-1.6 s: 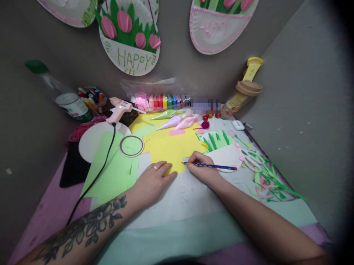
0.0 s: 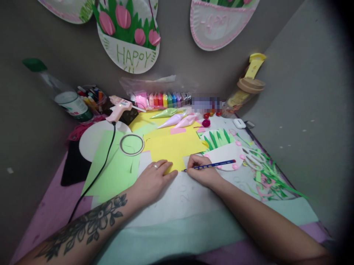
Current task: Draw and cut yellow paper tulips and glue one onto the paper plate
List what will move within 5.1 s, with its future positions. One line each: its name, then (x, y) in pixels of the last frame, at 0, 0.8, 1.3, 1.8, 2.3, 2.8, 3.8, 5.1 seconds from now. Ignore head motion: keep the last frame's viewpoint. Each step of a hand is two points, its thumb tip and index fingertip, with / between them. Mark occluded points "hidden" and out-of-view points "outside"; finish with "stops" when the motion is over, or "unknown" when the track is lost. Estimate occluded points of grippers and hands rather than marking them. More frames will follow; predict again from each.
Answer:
right hand: (191, 170)/(192, 171) (184, 165)/(187, 167) (186, 166)/(187, 167) (186, 168)/(189, 169) (190, 167)/(192, 169) (188, 168)/(190, 169) (192, 164)/(194, 165) (185, 162)/(186, 162)

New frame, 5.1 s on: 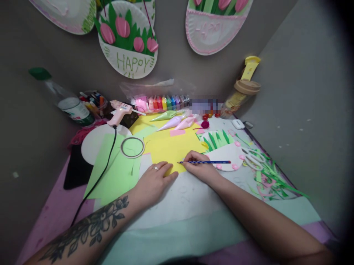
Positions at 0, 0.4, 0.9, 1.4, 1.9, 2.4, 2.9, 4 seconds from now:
blue patterned pencil: (205, 162) (207, 161) (206, 162) (209, 161) stops
right hand: (184, 163)/(186, 164) (186, 161)/(187, 163) (186, 161)/(187, 163) (189, 161)/(190, 163) (192, 164)/(194, 165) (188, 161)/(190, 162) (189, 161)/(191, 163) (191, 164)/(193, 165)

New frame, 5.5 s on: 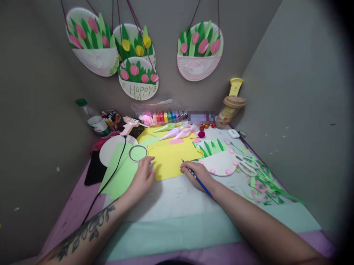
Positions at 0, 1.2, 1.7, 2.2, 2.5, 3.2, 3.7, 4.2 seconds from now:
blue patterned pencil: (197, 179) (181, 179) stops
notched yellow paper sheet: (170, 158) (133, 134) (156, 146) (155, 146) (148, 146) (146, 103) (153, 110) (160, 114)
white-handled scissors: (242, 163) (242, 163) (241, 161) (252, 155) (271, 144) (175, 154) (182, 148) (183, 147)
left hand: (153, 170)/(156, 161) (148, 160)/(139, 149) (161, 169)/(159, 157) (159, 169)/(158, 158) (155, 159)/(153, 149) (140, 127)/(134, 115) (152, 133)/(144, 120) (160, 139)/(152, 127)
right hand: (183, 169)/(181, 171) (187, 171)/(172, 163) (249, 164)/(245, 163) (269, 162)/(263, 162) (277, 156)/(281, 157) (175, 168)/(173, 166) (184, 163)/(175, 162) (186, 161)/(176, 161)

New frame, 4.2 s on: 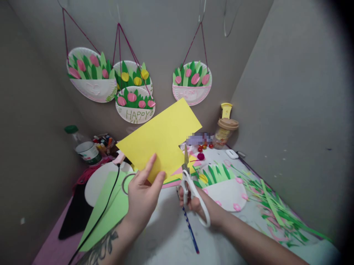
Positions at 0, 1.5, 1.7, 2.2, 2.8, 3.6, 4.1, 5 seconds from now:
left hand: (162, 172)/(152, 156) (162, 173)/(151, 158) (162, 173)/(152, 158) (160, 173)/(150, 158) (154, 169)/(145, 153) (151, 167)/(147, 150) (151, 167)/(149, 150) (147, 169)/(149, 152)
right hand: (195, 200)/(180, 196) (196, 197)/(180, 196) (197, 198)/(180, 196) (196, 200)/(183, 196) (198, 202)/(185, 195) (189, 200)/(188, 197) (186, 202)/(188, 197) (186, 207)/(191, 200)

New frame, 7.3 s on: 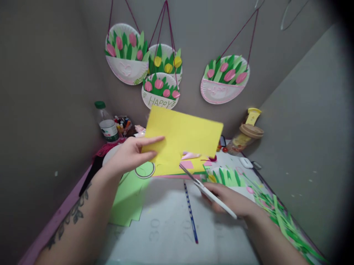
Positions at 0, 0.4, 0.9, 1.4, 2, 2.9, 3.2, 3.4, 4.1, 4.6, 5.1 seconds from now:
notched yellow paper sheet: (180, 138) (182, 134) (188, 139) (189, 140) (187, 139) (184, 132) (183, 131) (182, 131) (180, 130) stops
white-handled scissors: (203, 188) (201, 184) (201, 184) (201, 183) (200, 182) (202, 176) stops
left hand: (157, 154)/(162, 139) (170, 154)/(168, 136) (173, 159)/(175, 141) (172, 160)/(175, 142) (174, 158)/(174, 141) (176, 156)/(171, 138) (177, 156)/(170, 138) (176, 156)/(170, 139) (177, 157)/(169, 140) (177, 158)/(170, 140) (179, 159)/(170, 141)
right hand: (216, 210)/(209, 202) (217, 209)/(208, 199) (209, 208)/(209, 199) (214, 207)/(209, 199) (214, 206)/(210, 197) (213, 202)/(209, 194) (212, 200)/(209, 193) (211, 200)/(210, 194) (208, 199)/(209, 194) (204, 200)/(207, 194) (200, 199)/(204, 194)

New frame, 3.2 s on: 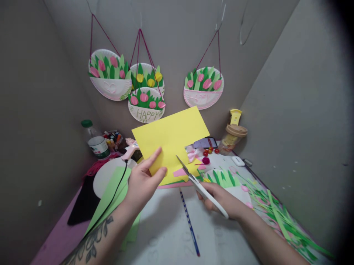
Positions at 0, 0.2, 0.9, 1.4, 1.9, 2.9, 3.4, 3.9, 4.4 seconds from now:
notched yellow paper sheet: (169, 141) (168, 141) (166, 140) (168, 140) (166, 139) (168, 141) (168, 142) (164, 147) (161, 153)
left hand: (166, 166)/(159, 149) (166, 167)/(158, 150) (166, 167)/(158, 151) (167, 168)/(159, 151) (169, 169)/(158, 152) (169, 170)/(160, 153) (170, 171)/(160, 153) (172, 173)/(161, 155) (174, 179)/(162, 160)
right hand: (206, 206)/(204, 200) (205, 207)/(204, 201) (202, 207)/(203, 200) (198, 208)/(201, 201) (195, 207)/(198, 201) (194, 206)/(198, 200) (196, 205)/(197, 200) (194, 204)/(196, 200) (192, 202)/(191, 201)

